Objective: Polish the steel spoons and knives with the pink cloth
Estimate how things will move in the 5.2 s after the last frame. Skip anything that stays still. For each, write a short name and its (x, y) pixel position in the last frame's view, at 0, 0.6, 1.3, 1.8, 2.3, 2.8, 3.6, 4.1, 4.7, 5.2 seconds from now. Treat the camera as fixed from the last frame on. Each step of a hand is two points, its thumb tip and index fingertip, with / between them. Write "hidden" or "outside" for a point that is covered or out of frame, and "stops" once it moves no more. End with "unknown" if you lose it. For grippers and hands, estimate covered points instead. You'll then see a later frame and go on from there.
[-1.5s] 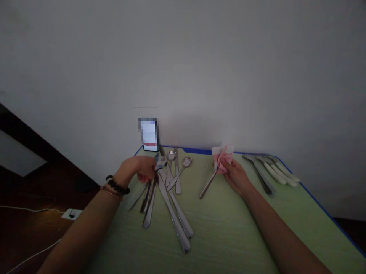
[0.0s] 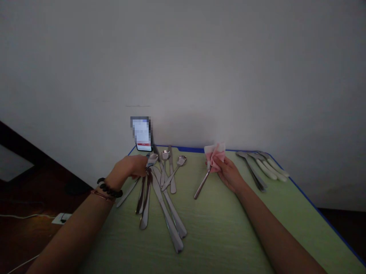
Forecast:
pink cloth: (215, 156) (214, 156) (214, 156) (219, 155) (224, 154) (217, 156) (223, 155) (220, 156) (222, 157) (227, 156)
round steel spoon: (206, 176) (206, 175) (206, 176) (210, 171) (212, 172) (208, 169) (211, 169) (210, 170) (210, 172) (215, 170)
left hand: (142, 175)/(139, 177) (143, 172)/(147, 168) (139, 171)/(144, 161) (202, 183)/(196, 180) (205, 187)/(206, 177) (202, 180)/(206, 180) (204, 179)/(207, 182) (204, 181)/(207, 184) (204, 183)/(206, 186) (206, 182)/(203, 191)
right hand: (214, 157)/(212, 156) (212, 157)/(211, 156) (211, 157)/(210, 156) (216, 154)/(215, 153) (222, 150)/(218, 149) (213, 159)/(213, 158) (218, 155)/(217, 157) (216, 156)/(214, 157) (215, 161)/(214, 155) (225, 151)/(220, 154)

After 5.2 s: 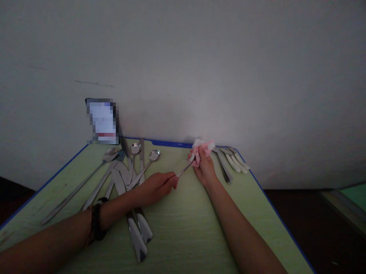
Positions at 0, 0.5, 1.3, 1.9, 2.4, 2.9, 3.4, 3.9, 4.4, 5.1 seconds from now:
pink cloth: (201, 150) (193, 152) (192, 151) (193, 151) (198, 151) (193, 153) (198, 150) (193, 151) (200, 149) (192, 151)
left hand: (177, 177)/(174, 188) (176, 178)/(171, 188) (176, 174)/(168, 186) (176, 177)/(168, 189) (173, 183)/(165, 191) (176, 183)/(166, 195) (179, 183)/(163, 201) (179, 183)/(164, 201) (177, 185)/(162, 199) (179, 182)/(165, 199)
right hand: (200, 145)/(195, 148) (191, 146)/(187, 150) (191, 153)/(193, 151) (187, 150)/(188, 149) (195, 148)/(195, 149) (187, 151)/(185, 150) (194, 147)/(191, 148) (189, 147)/(186, 152) (195, 148)/(191, 153) (191, 148)/(185, 152)

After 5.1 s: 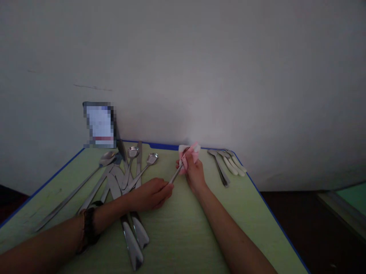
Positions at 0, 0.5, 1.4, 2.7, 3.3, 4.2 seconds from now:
pink cloth: (189, 155) (197, 153) (195, 154) (192, 156) (194, 155) (188, 157)
round steel spoon: (179, 168) (183, 165) (184, 163) (186, 162) (186, 164) (182, 161)
left hand: (175, 185)/(162, 202) (172, 179)/(167, 194) (173, 175)/(167, 191) (177, 180)/(167, 192) (177, 185)/(167, 195) (175, 181)/(173, 194)
right hand: (188, 151)/(182, 155) (195, 148)/(190, 150) (195, 148)/(189, 150) (193, 149)/(185, 151) (193, 149)/(189, 150) (187, 150)/(181, 154)

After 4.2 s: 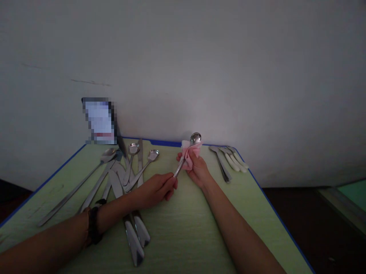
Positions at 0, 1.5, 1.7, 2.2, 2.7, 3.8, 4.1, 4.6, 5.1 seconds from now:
pink cloth: (190, 154) (201, 148) (200, 148) (193, 148) (194, 151) (198, 151) (190, 153) (200, 149) (196, 151)
round steel spoon: (184, 158) (186, 161) (185, 162) (183, 160) (183, 167) (183, 169) (180, 167) (185, 173) (184, 168)
left hand: (177, 179)/(175, 191) (175, 178)/(164, 193) (174, 178)/(164, 194) (174, 175)/(165, 193) (176, 185)/(164, 198) (177, 186)/(162, 202) (177, 184)/(163, 199) (178, 190)/(161, 206) (177, 182)/(166, 198)
right hand: (189, 147)/(183, 151) (197, 147)/(194, 147) (197, 147)/(193, 147) (197, 146)/(193, 147) (189, 150)/(187, 149) (190, 149)/(189, 151) (185, 148)/(181, 153) (194, 147)/(192, 146) (193, 147)/(187, 149)

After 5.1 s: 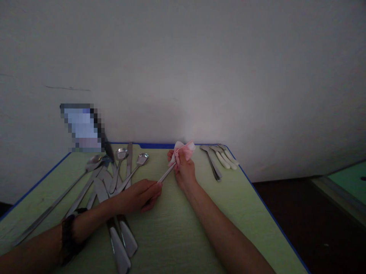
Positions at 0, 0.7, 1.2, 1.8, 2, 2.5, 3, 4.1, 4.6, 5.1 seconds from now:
pink cloth: (183, 151) (177, 153) (179, 152) (179, 153) (176, 153) stops
round steel spoon: (170, 169) (167, 167) (169, 165) (172, 164) (172, 162) (171, 163) (171, 163) (169, 159) stops
left hand: (163, 184)/(152, 202) (164, 182)/(154, 201) (163, 180)/(160, 195) (162, 181)/(153, 194) (163, 178)/(154, 193) (166, 183)/(156, 194) (165, 182)/(155, 196) (163, 180)/(158, 194) (162, 180)/(163, 190) (157, 169)/(160, 182)
right hand: (179, 147)/(174, 149) (174, 148)/(168, 151) (177, 146)/(172, 149) (184, 144)/(173, 147) (181, 144)/(170, 148) (176, 145)/(170, 149) (175, 146)/(169, 151) (171, 147)/(166, 153) stops

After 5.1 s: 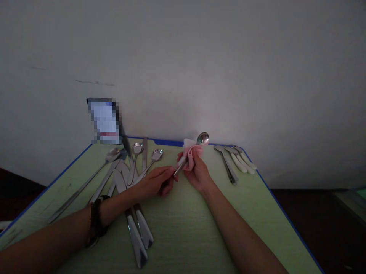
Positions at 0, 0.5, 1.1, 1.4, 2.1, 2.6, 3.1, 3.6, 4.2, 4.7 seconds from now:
pink cloth: (192, 152) (189, 153) (192, 153) (193, 152) (191, 153) (201, 151) (197, 150) (198, 151) (197, 152) (194, 151)
round steel spoon: (189, 156) (186, 161) (187, 165) (187, 165) (185, 160) (189, 162) (188, 160) (188, 158) stops
left hand: (176, 167)/(177, 181) (181, 177)/(172, 189) (182, 180)/(173, 190) (184, 184)/(178, 186) (177, 174)/(179, 185) (180, 179)/(174, 193) (180, 176)/(173, 191) (179, 174)/(181, 180) (174, 165)/(170, 185) (175, 168)/(172, 184)
right hand: (192, 146)/(184, 151) (192, 145)/(183, 149) (196, 144)/(188, 148) (195, 145)/(187, 149) (192, 145)/(186, 149) (211, 146)/(203, 144) (195, 145)/(191, 146) (199, 144)/(195, 143) (199, 144)/(194, 145) (196, 144)/(189, 146)

